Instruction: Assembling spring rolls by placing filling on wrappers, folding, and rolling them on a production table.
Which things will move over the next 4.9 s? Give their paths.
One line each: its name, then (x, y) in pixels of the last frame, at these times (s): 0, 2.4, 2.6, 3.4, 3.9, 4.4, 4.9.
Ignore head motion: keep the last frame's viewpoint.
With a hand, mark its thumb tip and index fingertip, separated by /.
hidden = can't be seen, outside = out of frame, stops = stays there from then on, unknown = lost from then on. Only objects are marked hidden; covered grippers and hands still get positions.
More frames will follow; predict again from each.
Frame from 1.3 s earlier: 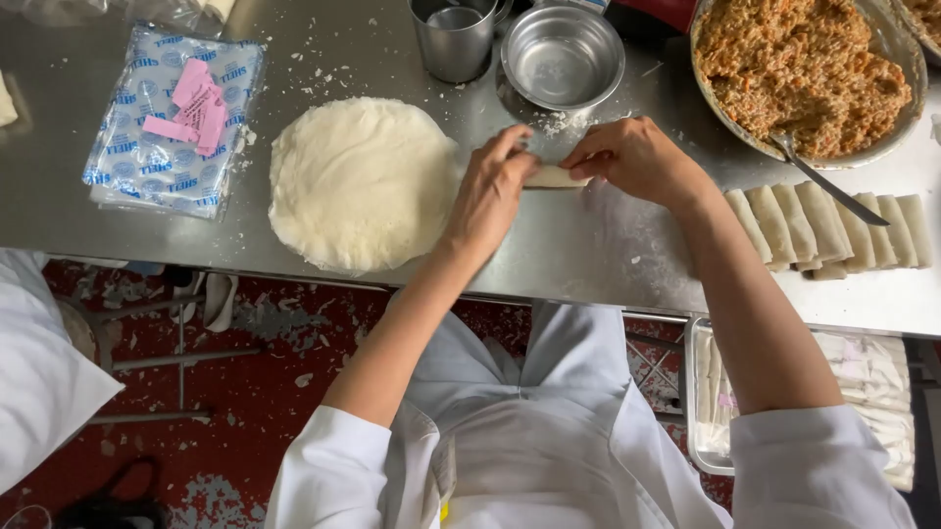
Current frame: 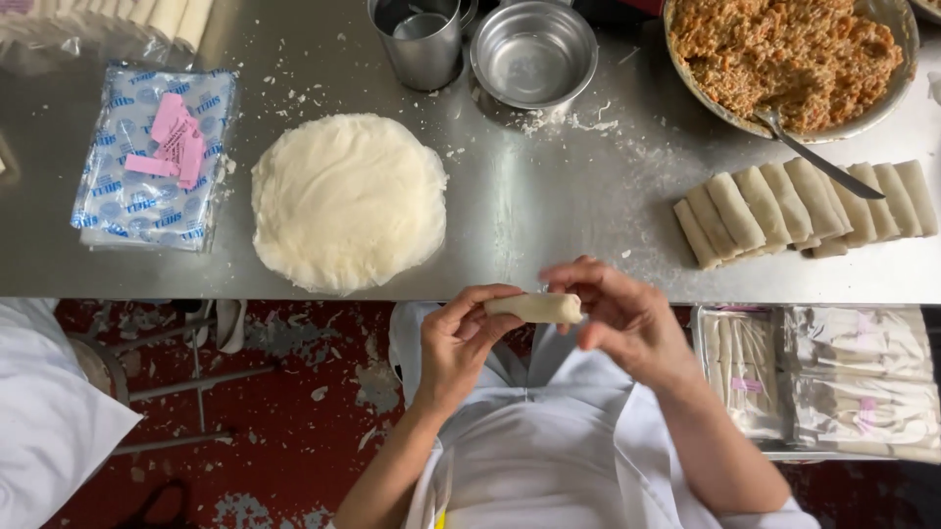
thin spring roll wrapper: hidden hidden hidden (411, 230) (550, 248) (545, 246) (520, 248)
left hand: (521, 319)/(519, 292) (352, 326)/(333, 298) (270, 323)/(230, 299) (355, 180)/(364, 203) (512, 230)/(530, 184) (555, 272)/(570, 229) (526, 308)/(545, 269)
right hand: (579, 342)/(555, 281) (711, 157)/(688, 156) (448, 244)/(428, 250) (500, 158)/(462, 141) (583, 170)/(578, 130) (497, 118)/(516, 88) (524, 255)/(527, 178)

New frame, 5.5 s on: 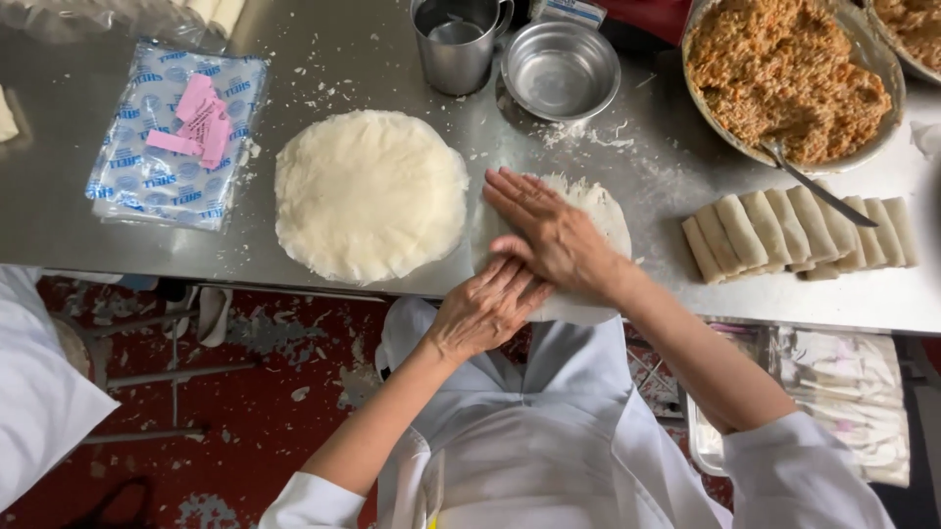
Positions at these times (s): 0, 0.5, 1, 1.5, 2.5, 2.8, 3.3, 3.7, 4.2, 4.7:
metal fork: (816, 188) (816, 188) (818, 161) outside (906, 51) (880, 73) (623, 276) (689, 269) (885, 72) (932, 41)
portion of orange filling: hidden hidden hidden hidden hidden (801, 66) (544, 273) (555, 275) stops
left hand: (537, 304)/(561, 273) (544, 306)/(548, 268) (561, 310)/(549, 245) (546, 308)/(557, 239) (541, 307)/(564, 245) (543, 305)/(550, 238) (533, 310)/(512, 238) (555, 312)/(553, 236) (542, 314)/(560, 233) (539, 307)/(559, 236)
right hand: (492, 238)/(491, 175) (558, 244)/(572, 173) (849, 180)/(848, 180) outside (908, 65)/(906, 57) (897, 99)/(896, 69) (695, 297)/(654, 285) (732, 267)/(709, 259) (930, 70)/(919, 73) (940, 62)/outside

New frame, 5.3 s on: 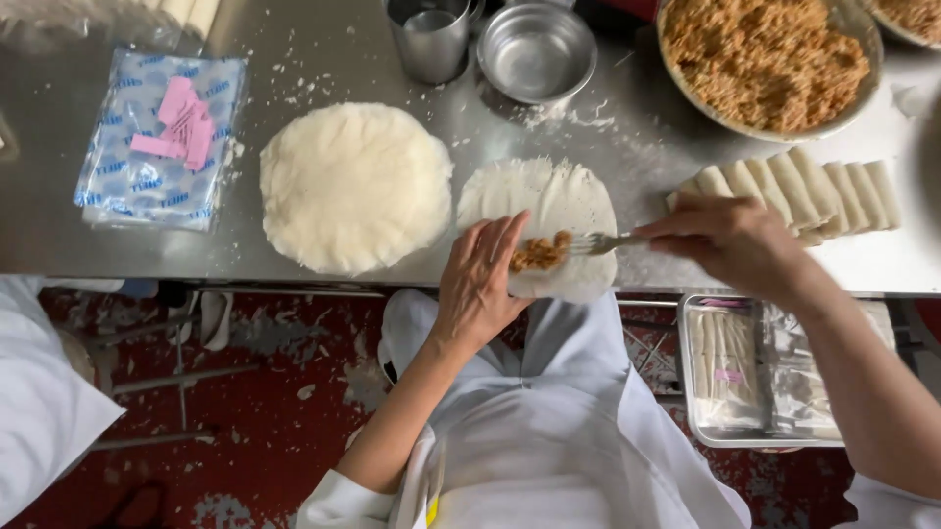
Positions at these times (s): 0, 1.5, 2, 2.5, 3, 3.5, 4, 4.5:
thin spring roll wrapper: (540, 225) (538, 212) (542, 200) (553, 198) (523, 183) (526, 196) (518, 189) (506, 198)
metal fork: (620, 241) (810, 94) stops
left hand: (550, 294)/(521, 213) (493, 240)/(488, 229) (485, 232)/(487, 231) (517, 235)/(532, 214) (525, 245)/(539, 207) (532, 251)/(539, 217) stops
right hand: (660, 240)/(647, 232) (591, 234)/(580, 211) (515, 231)/(497, 201) (608, 239)/(583, 219) (540, 228)/(525, 218) (489, 67)/(538, 86) (536, 218)/(527, 162) (495, 205)/(482, 163)

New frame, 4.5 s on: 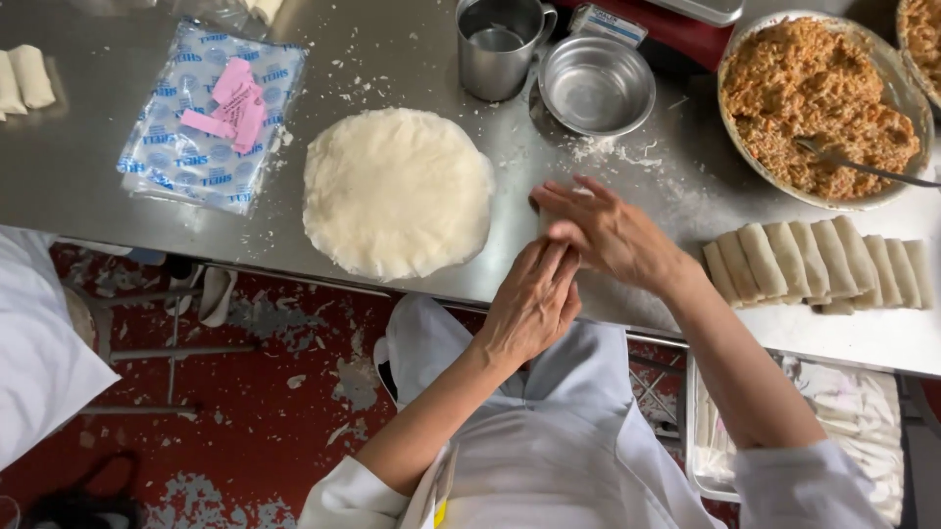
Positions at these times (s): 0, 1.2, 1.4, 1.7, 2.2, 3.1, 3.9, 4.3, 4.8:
thin spring roll wrapper: (557, 225) (580, 213) (586, 212) (587, 211) (587, 201) (638, 300) (676, 298) (726, 303) (896, 245)
left hand: (579, 280)/(582, 252) (564, 223)/(562, 226) (559, 222)/(567, 206) (554, 226)/(572, 201) (565, 216)/(577, 204) (632, 315)/(637, 278) (685, 321)/(698, 261) (695, 345)/(720, 317) (603, 304)/(619, 280)
right hand: (549, 231)/(537, 186) (602, 230)/(604, 214) (604, 224)/(599, 211) (601, 227)/(598, 200) (592, 217)/(592, 205) (675, 308)/(667, 248) (707, 276)/(708, 260) (727, 313)/(725, 302) (905, 247)/(903, 230)

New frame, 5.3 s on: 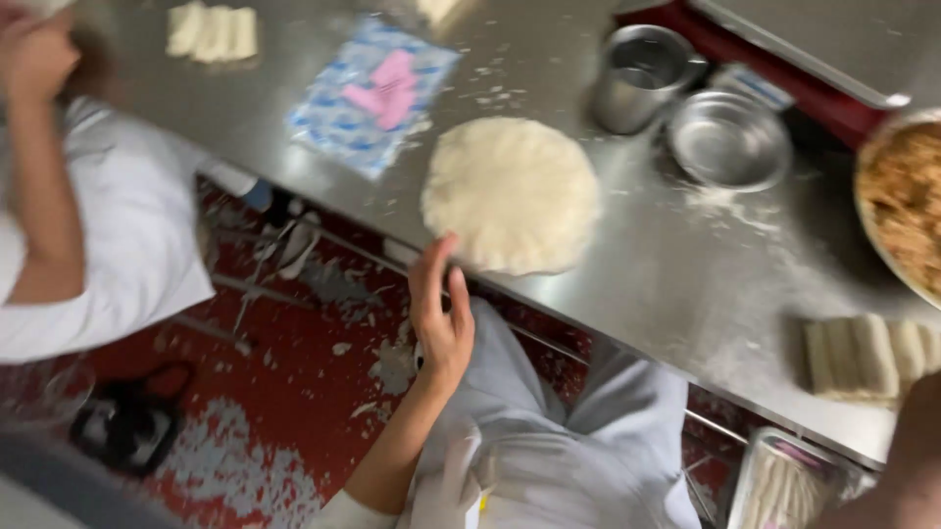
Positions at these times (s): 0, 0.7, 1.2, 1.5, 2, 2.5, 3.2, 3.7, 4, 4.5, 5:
thin spring roll wrapper: hidden (533, 210) (677, 291) (687, 294) (673, 292) (672, 293) (702, 302) (687, 297) (688, 295) stops
left hand: (456, 273)/(452, 239) (508, 213)/(509, 202) (621, 251)/(672, 206) (692, 323)/(704, 267) (664, 326)/(686, 280) (669, 339)/(675, 307) (694, 390)/(738, 330) (629, 353)/(668, 287) (641, 353)/(685, 293) (645, 347)/(684, 297) (650, 348)/(686, 298)
right hand: (867, 301)/(864, 274) (583, 209)/(578, 216) (748, 252)/(744, 245) (689, 170)/(713, 171) (676, 287)/(712, 226) (643, 271)/(640, 221) (717, 255)/(740, 202) outside outside outside outside

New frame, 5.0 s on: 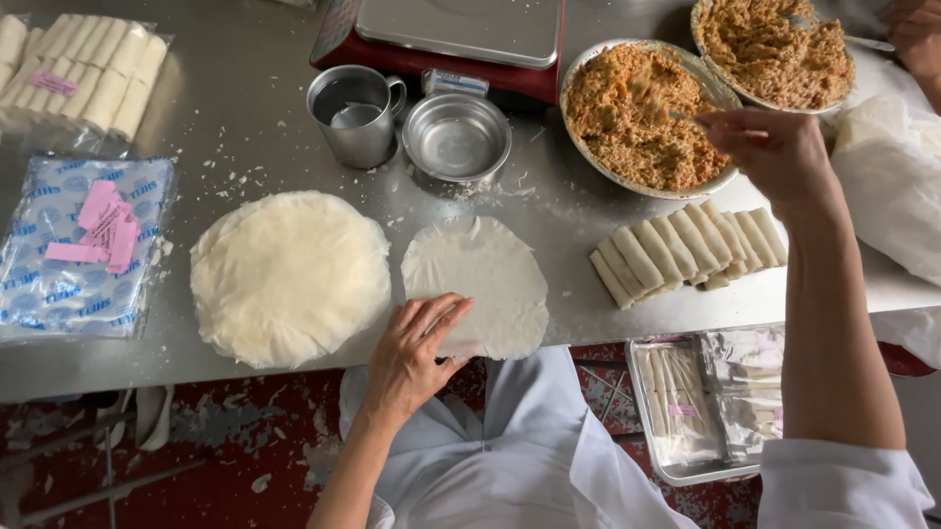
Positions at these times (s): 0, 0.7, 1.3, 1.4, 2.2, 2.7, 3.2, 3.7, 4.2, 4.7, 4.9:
metal fork: (706, 122) (515, 322) (678, 173) (682, 160) (677, 157) (602, 262) (534, 323) (531, 330) (659, 213) (673, 168) hidden
portion of orange filling: (660, 113) (453, 333) (470, 325) (470, 325) (470, 325) (470, 325) (467, 328) (471, 326) (479, 324) (479, 324) (485, 313)
left hand: (470, 351)/(467, 297) (473, 354)/(432, 296) (482, 349)/(454, 285) (481, 348)/(454, 284) (481, 346)/(456, 288) (487, 349)/(451, 283) (489, 356)/(447, 287) (480, 355)/(454, 282) (488, 351)/(452, 285) (458, 351)/(464, 355) (466, 320)/(453, 315)
right hand: (710, 137)/(707, 117) (572, 319)/(537, 319) (710, 180)/(697, 174) (715, 155)/(695, 154) (699, 157)/(688, 154) (637, 283)/(624, 263) (570, 337)/(551, 322) (580, 350)/(553, 343) (697, 244)/(690, 231) (707, 171)/(715, 185) (646, 201)/(655, 181)

